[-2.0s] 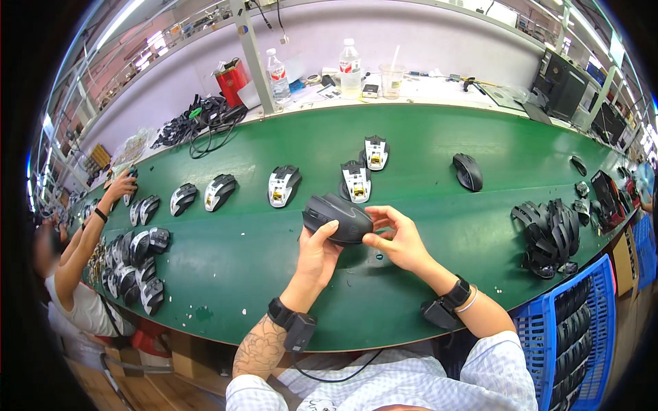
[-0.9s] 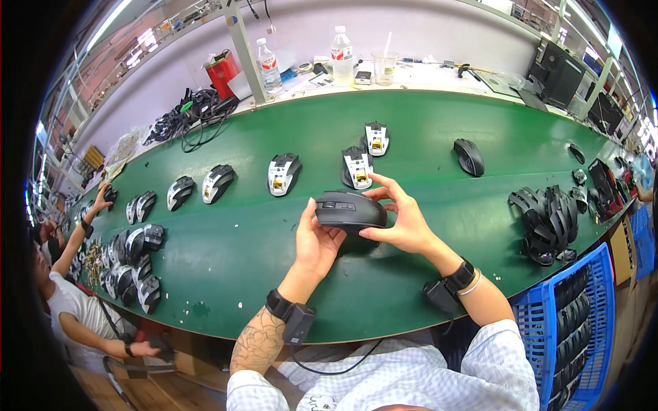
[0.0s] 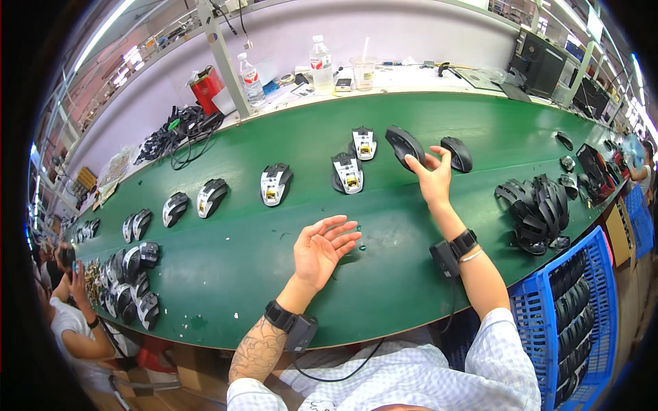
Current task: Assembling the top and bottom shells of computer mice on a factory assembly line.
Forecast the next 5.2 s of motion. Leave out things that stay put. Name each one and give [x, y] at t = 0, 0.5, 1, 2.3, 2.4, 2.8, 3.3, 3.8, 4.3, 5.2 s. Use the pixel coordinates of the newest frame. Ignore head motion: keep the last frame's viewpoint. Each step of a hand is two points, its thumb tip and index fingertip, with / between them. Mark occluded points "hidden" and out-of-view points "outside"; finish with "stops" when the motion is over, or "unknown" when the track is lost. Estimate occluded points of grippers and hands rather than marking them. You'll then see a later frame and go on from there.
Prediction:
black assembled mouse: [406, 148] [436, 157] stops
open white and black mouse base: [363, 143] [363, 143] [363, 143] [363, 143] [363, 143] [363, 143] [363, 143] [363, 143] [363, 143] [348, 164]
open white and black mouse base: [347, 173] [347, 173] [280, 189] [302, 182] stops
black mouse top shell: hidden hidden hidden hidden hidden hidden [526, 207] [348, 215] [363, 181] [381, 165]
left hand: [317, 221]/[343, 218] [345, 239]/[380, 238] [371, 266]/[405, 272] [357, 264]/[395, 262] [357, 265]/[394, 261] [360, 266]/[394, 263] [366, 267]/[396, 260] [322, 219]/[340, 215] [336, 181]/[342, 179] [351, 152]/[344, 148]
right hand: [408, 159]/[426, 150] [369, 182]/[373, 162] [306, 182]/[310, 154] [540, 230]/[537, 214] [535, 238]/[533, 217] [534, 242]/[535, 217] [522, 217]/[535, 189] [355, 233]/[343, 195] [366, 200]/[369, 165] [377, 188]/[385, 145]

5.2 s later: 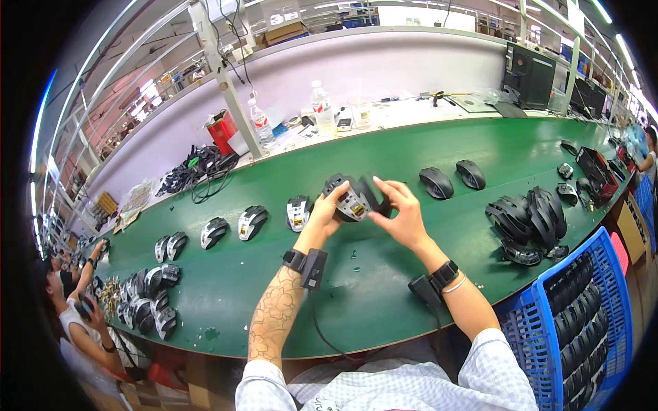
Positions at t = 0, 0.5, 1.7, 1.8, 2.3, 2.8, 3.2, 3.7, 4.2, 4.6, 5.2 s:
open white and black mouse base: [347, 197] [344, 223] [320, 225] [320, 226] [336, 231] [343, 230] [347, 231] [387, 194] [356, 221] [354, 221] [412, 187]
black mouse top shell: [374, 196] [353, 217] [327, 221] [328, 222] [342, 225] [348, 225] [350, 225] [390, 191] [358, 218] [355, 218] [412, 185]
left hand: [351, 187]/[346, 183] [322, 208]/[350, 205] [323, 221]/[319, 206] [325, 222]/[319, 207] [305, 220]/[334, 211] [313, 215]/[336, 220] [306, 215]/[340, 225] [326, 218]/[348, 235] [354, 233]/[357, 252] [352, 233]/[355, 252] [356, 238]/[350, 253]
right hand: [373, 216]/[377, 179] [351, 239]/[360, 209] [353, 232]/[355, 243] [355, 231]/[355, 242] [345, 252]/[357, 209] [359, 247]/[357, 211] [360, 242]/[360, 219] [394, 196]/[389, 204] [359, 230]/[366, 224] [357, 230]/[364, 225] [419, 198]/[443, 178]

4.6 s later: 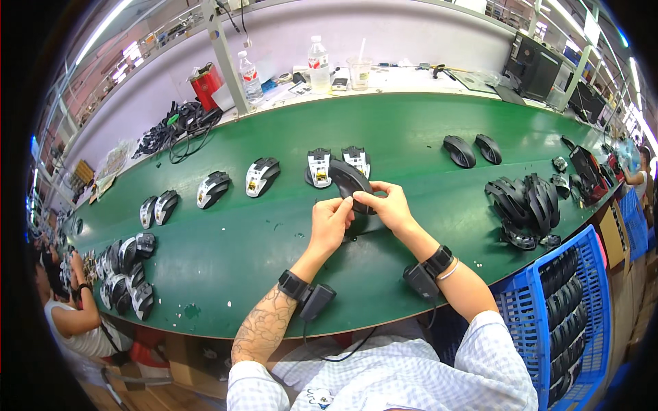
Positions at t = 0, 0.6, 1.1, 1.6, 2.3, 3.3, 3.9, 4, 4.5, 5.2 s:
open white and black mouse base: [350, 185] [417, 153] stops
open white and black mouse base: [356, 160] [356, 160] [356, 160] [356, 160] [356, 160] [374, 165] [379, 137] [374, 140] [374, 163] [371, 161]
black mouse top shell: [351, 182] [418, 151] stops
black mouse top shell: hidden hidden hidden [501, 191] [360, 196] [389, 154] [403, 151] [402, 153] [371, 168] [367, 167]
left hand: [350, 197]/[351, 218] [353, 203]/[345, 219] [363, 207]/[352, 220] [368, 213]/[360, 216] [340, 189]/[350, 193] [369, 162]/[351, 149] [365, 145]/[355, 138] [355, 146]/[355, 142] [349, 156]/[366, 159] [368, 174]/[352, 161]
right hand: [356, 195]/[361, 190] [418, 166]/[444, 150] [512, 205]/[512, 198] [507, 199]/[506, 187] [366, 198]/[361, 175] [390, 174]/[395, 146] [398, 168]/[407, 143] [397, 169]/[405, 141] [370, 194]/[379, 158] [367, 193]/[378, 155]

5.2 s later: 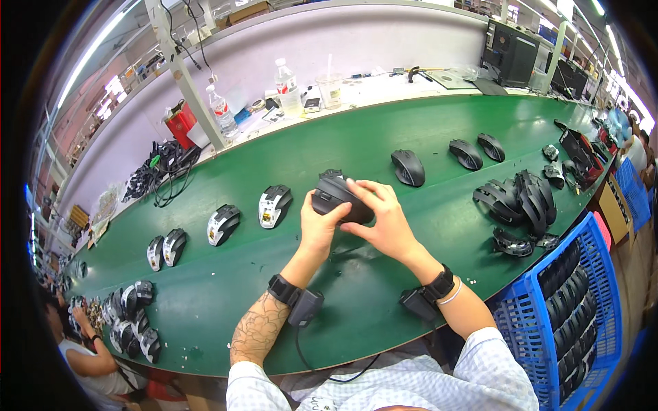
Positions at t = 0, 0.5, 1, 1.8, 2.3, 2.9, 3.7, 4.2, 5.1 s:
open white and black mouse base: [339, 203] [325, 199] [326, 200] [325, 199] [340, 205] [353, 197] [353, 198] [392, 166] [406, 165]
open white and black mouse base: [331, 175] [331, 175] [331, 175] [331, 175] [331, 175] [331, 175] [331, 175] [331, 175] [311, 192]
black mouse top shell: [345, 196] [330, 194] [330, 195] [328, 193] [344, 198] [353, 193] [353, 194] [393, 163] [407, 163]
left hand: [348, 203]/[331, 190] [328, 196]/[317, 179] [329, 198]/[318, 181] [321, 191]/[318, 179] [304, 185]/[324, 187] [299, 184]/[335, 196] [349, 204]/[353, 217] [360, 187]/[341, 180] [317, 198]/[304, 172]
right hand: [348, 224]/[354, 183] [365, 195]/[358, 201] [366, 196]/[364, 208] [351, 209]/[354, 189] [355, 222]/[360, 182] [367, 201]/[364, 199] unknown

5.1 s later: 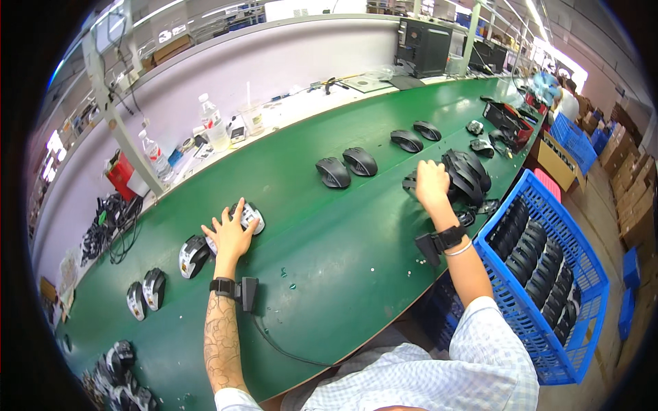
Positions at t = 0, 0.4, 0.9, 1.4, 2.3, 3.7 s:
black mouse top shell: hidden [424, 179] [321, 210] [297, 205] [300, 198] [306, 191]
left hand: [258, 222]/[241, 201] [276, 212]/[258, 197] [305, 205]/[304, 202] [276, 195]/[287, 200] [311, 255]/[298, 245] [273, 317]/[257, 310]
right hand: [422, 175]/[423, 171] [436, 177]/[436, 175] [327, 205]/[323, 181] [299, 222]/[299, 183] [304, 210]/[300, 188] [306, 204]/[307, 188]

